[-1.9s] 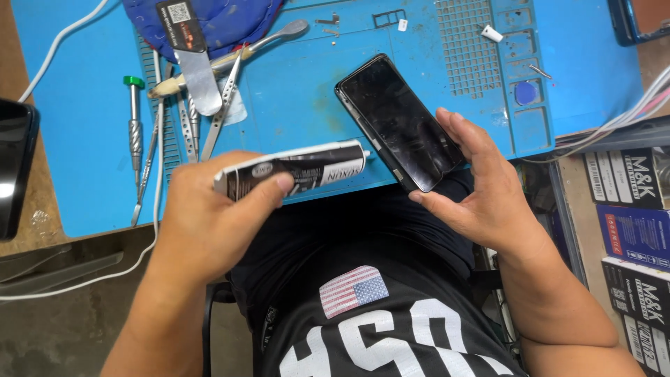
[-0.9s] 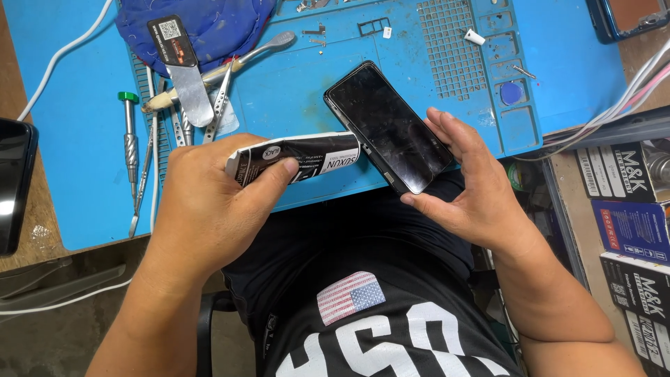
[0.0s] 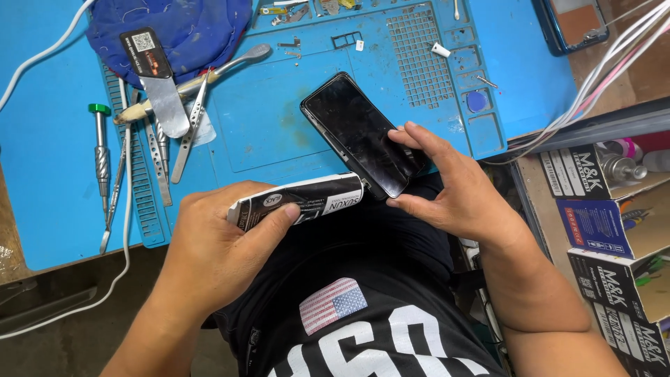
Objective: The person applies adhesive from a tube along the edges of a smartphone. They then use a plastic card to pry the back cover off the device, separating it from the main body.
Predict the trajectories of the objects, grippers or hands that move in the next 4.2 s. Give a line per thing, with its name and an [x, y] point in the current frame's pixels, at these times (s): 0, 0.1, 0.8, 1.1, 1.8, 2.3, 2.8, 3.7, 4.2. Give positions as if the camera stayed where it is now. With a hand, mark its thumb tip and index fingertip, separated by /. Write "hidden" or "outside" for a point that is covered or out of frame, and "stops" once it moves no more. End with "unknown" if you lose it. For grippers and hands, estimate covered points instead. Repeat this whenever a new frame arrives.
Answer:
black and white T-7000 adhesive tube: [297, 202] [299, 201] [300, 201] [315, 209] [318, 210] [206, 187] [344, 262] [445, 246] [447, 236]
black smartphone with Apple sticker: [363, 136] [363, 136] [360, 136] [360, 136] [361, 136] [362, 136] [379, 137] [436, 130] [418, 129]
left hand: [291, 208]/[290, 214] [294, 206]/[290, 213] [294, 208]/[290, 212] [310, 215]/[306, 221] [313, 216]/[304, 225] [204, 203]/[201, 195] [343, 274]/[343, 259] [457, 245]/[455, 245] [458, 235]/[453, 239]
right hand: [393, 203]/[408, 123] [395, 204]/[408, 123] [400, 201]/[407, 123] [402, 199]/[407, 125] [404, 198]/[410, 121] [400, 201]/[413, 126] [396, 202]/[446, 131] [420, 190]/[513, 147] [408, 190]/[506, 148]

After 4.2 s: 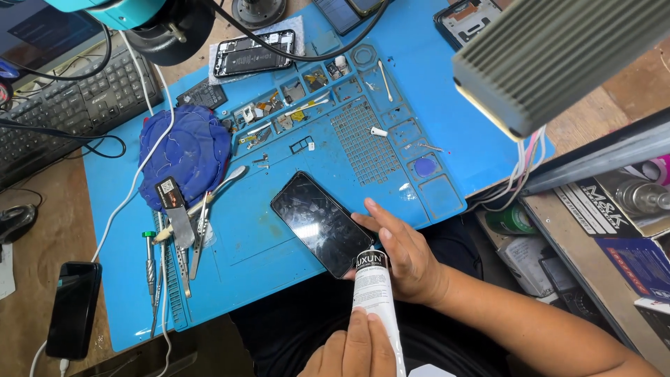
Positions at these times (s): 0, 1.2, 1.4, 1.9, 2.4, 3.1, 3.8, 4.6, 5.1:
black and white T-7000 adhesive tube: [375, 314] [167, 270] [157, 277] [135, 282] [127, 267] stops
black smartphone with Apple sticker: [321, 224] [312, 227] [313, 227] [303, 230] [299, 228] [306, 307] [306, 230] [300, 191] [279, 216]
left hand: [373, 315]/[370, 320] [141, 307]/[132, 294] [131, 313]/[123, 301] [124, 315]/[111, 311] [114, 297]/[98, 291] [277, 306]/[284, 307] [263, 249]/[265, 241] [278, 221]/[282, 215] [271, 222]/[282, 213]
right hand: [342, 270]/[383, 235] [349, 273]/[345, 251] [349, 273]/[344, 250] [319, 274]/[314, 225] [316, 261]/[301, 200] [364, 315]/[375, 246] [343, 218]/[335, 211] [334, 189]/[332, 171] [290, 214]/[286, 192]

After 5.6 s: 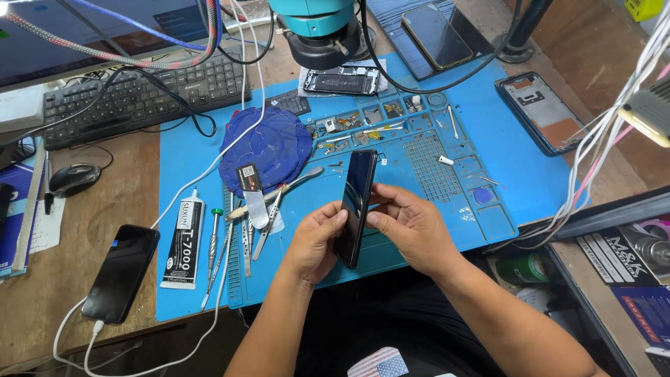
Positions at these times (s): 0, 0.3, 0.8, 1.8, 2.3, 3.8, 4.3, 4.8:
black and white T-7000 adhesive tube: [184, 242] [184, 242] [184, 242] [184, 242] [184, 242] [231, 308] [298, 338] [305, 345]
black smartphone with Apple sticker: [355, 208] [355, 201] [387, 182] [398, 271] [401, 259] [375, 217] [391, 214] [391, 214]
small white tube cap: [446, 160] [446, 160] [446, 160] [446, 160] [446, 160] [446, 160] [446, 160] [404, 228]
left hand: [348, 212]/[357, 210] [349, 209]/[347, 210] [356, 219]/[367, 228] [371, 268]/[375, 269] [381, 276]/[380, 261] [247, 318]/[221, 297] [317, 345]/[294, 321] [324, 343]/[302, 327]
right hand: [368, 217]/[370, 186] [374, 209]/[364, 195] [388, 210]/[389, 193] [394, 261]/[397, 251] [426, 270]/[428, 252] [341, 210]/[343, 194] [373, 170]/[368, 161] [374, 270]/[372, 262]

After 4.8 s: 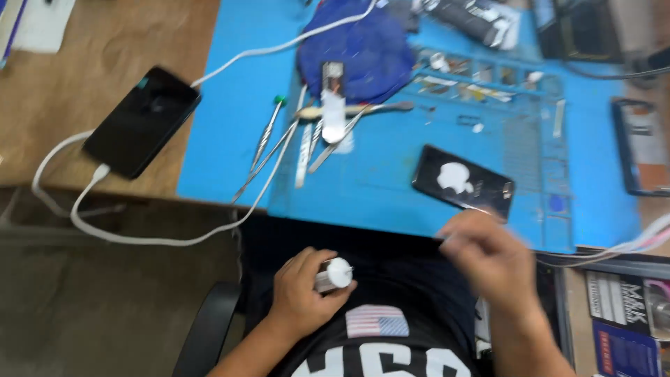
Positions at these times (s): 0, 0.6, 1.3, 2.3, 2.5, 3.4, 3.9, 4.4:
black and white T-7000 adhesive tube: [327, 278] [331, 288] [324, 286] outside outside hidden hidden hidden
black smartphone with Apple sticker: [463, 183] [463, 183] [463, 183] [463, 183] [468, 182] [473, 154] [459, 149] [441, 138]
small white tube cap: [478, 206] [386, 277] [382, 284] hidden hidden hidden hidden hidden
left hand: [351, 283]/[334, 261] [355, 288]/[341, 278] [354, 288]/[339, 270] [463, 217]/[490, 167] [451, 202]/[486, 156] [458, 152]/[479, 168] [434, 171]/[444, 163] [422, 159]/[436, 145]
right hand: [450, 236]/[450, 227] [383, 283]/[374, 278] [378, 287]/[371, 280] outside outside [497, 169]/[504, 148] [487, 174]/[491, 132] [453, 196]/[465, 139]

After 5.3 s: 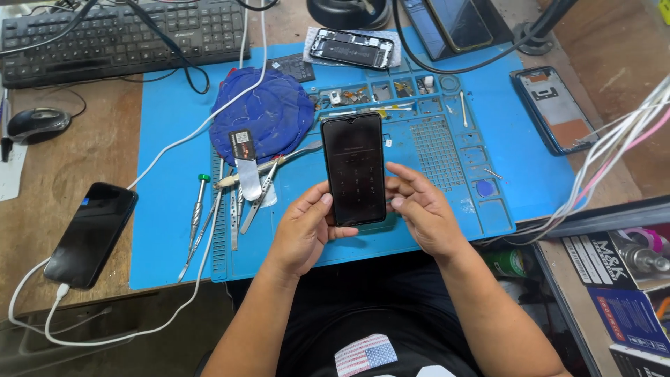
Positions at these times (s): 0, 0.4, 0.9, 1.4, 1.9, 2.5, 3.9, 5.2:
black smartphone with Apple sticker: [355, 171] [358, 174] [359, 171] [381, 199] [385, 199] [383, 200] [381, 195] [383, 194]
thin black and silver pry card with QR code: [246, 164] [246, 164] [246, 164] [246, 164] [246, 164] [246, 164] [333, 183] [339, 214]
left hand: [328, 198]/[344, 179] [334, 196]/[348, 179] [334, 194]/[347, 175] [356, 217]/[361, 209] [344, 217]/[321, 178] [338, 213]/[338, 199] [343, 182]/[347, 186] [347, 189]/[352, 191]
right hand: [394, 202]/[388, 163] [393, 202]/[388, 163] [390, 204]/[390, 159] [416, 200]/[430, 160] [425, 201]/[422, 172] [408, 206]/[413, 185] [400, 193]/[408, 175] [399, 191]/[408, 176]

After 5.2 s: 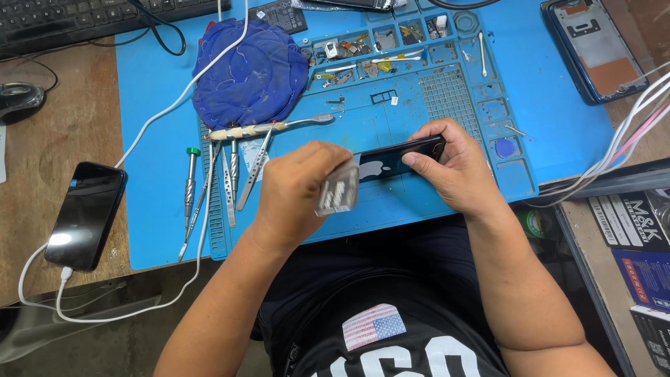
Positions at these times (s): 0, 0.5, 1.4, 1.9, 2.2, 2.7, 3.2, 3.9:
black smartphone with Apple sticker: [389, 160] [396, 162] [383, 166] [382, 168] [380, 169] [378, 169] [376, 163] [375, 163]
thin black and silver pry card with QR code: [339, 186] [340, 172] [352, 135] [348, 132] [328, 151] [286, 168] [283, 187] [276, 180]
left hand: [347, 159]/[352, 161] [349, 162]/[347, 161] [354, 164]/[339, 161] [350, 145]/[340, 154] [339, 156]/[338, 161] [325, 163]/[331, 171] [304, 172]/[311, 185] [302, 161]/[307, 167]
right hand: [407, 156]/[417, 138] [412, 159]/[420, 139] [379, 168]/[375, 155] [377, 168]/[375, 156] [374, 170]/[376, 158] [373, 170]/[377, 156] [371, 162]/[374, 146] [369, 162]/[374, 146]

